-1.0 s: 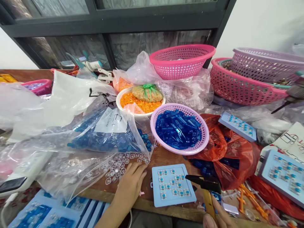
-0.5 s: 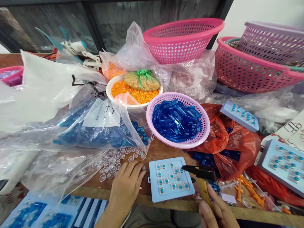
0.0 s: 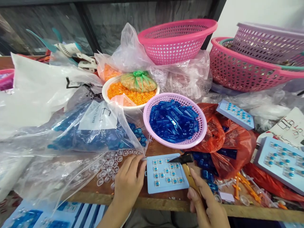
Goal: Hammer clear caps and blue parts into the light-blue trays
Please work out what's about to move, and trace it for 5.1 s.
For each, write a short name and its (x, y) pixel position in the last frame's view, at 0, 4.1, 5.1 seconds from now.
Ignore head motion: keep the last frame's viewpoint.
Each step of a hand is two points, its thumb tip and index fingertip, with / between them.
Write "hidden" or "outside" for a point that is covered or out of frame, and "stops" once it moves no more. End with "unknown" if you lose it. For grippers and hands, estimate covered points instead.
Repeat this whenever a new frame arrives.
hammer with black head and wooden handle: (186, 166) hidden (192, 171)
small clear cap: hidden (127, 178) (163, 170)
left hand: (145, 162)/(145, 158) (125, 181)/(127, 176) (157, 175)/(163, 173)

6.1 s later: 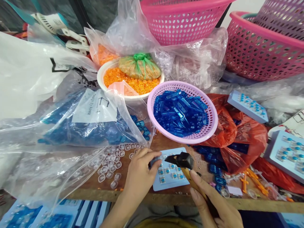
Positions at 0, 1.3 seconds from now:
hammer with black head and wooden handle: (185, 167) (173, 161)
left hand: (157, 160)/(162, 155) (132, 155)/(135, 152)
right hand: (194, 191)/(189, 175) (185, 183)/(177, 166)

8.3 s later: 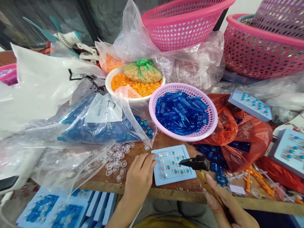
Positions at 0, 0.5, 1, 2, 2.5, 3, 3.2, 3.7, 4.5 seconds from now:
hammer with black head and wooden handle: hidden hidden (196, 170) (196, 171) (186, 170) (189, 165) (190, 166) (204, 164) (194, 162)
small clear cap: hidden hidden (140, 169) (174, 162) hidden hidden hidden hidden hidden
left hand: (151, 160)/(154, 156) (146, 171)/(148, 168) (139, 170)/(141, 168) (171, 162)/(172, 164) (170, 162)/(169, 161) (144, 155)/(147, 150) (142, 155)/(145, 151) (174, 155)/(175, 154) (166, 154)/(168, 151)

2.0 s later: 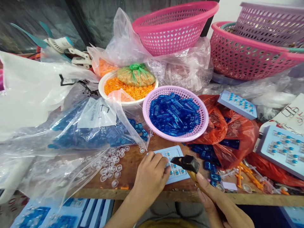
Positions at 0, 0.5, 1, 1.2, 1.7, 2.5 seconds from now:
hammer with black head and wooden handle: (190, 171) (181, 171) (184, 166) (185, 167) (198, 164) (189, 163)
left hand: (166, 164)/(168, 166) (165, 164)/(164, 163) (140, 158)/(143, 153) (138, 159)/(140, 154) (169, 157)/(170, 156) (161, 157)/(163, 153)
right hand: (203, 195)/(196, 176) (198, 195)/(187, 177) (196, 189)/(189, 172) (196, 188)/(189, 173) (207, 187)/(203, 169) (202, 186)/(194, 169)

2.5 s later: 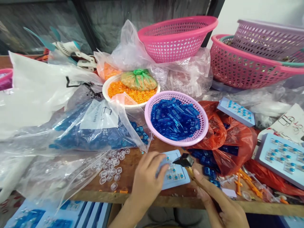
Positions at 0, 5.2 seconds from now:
light-blue tray: (171, 170) (162, 166)
left hand: (162, 160)/(163, 157) (169, 171)/(171, 177)

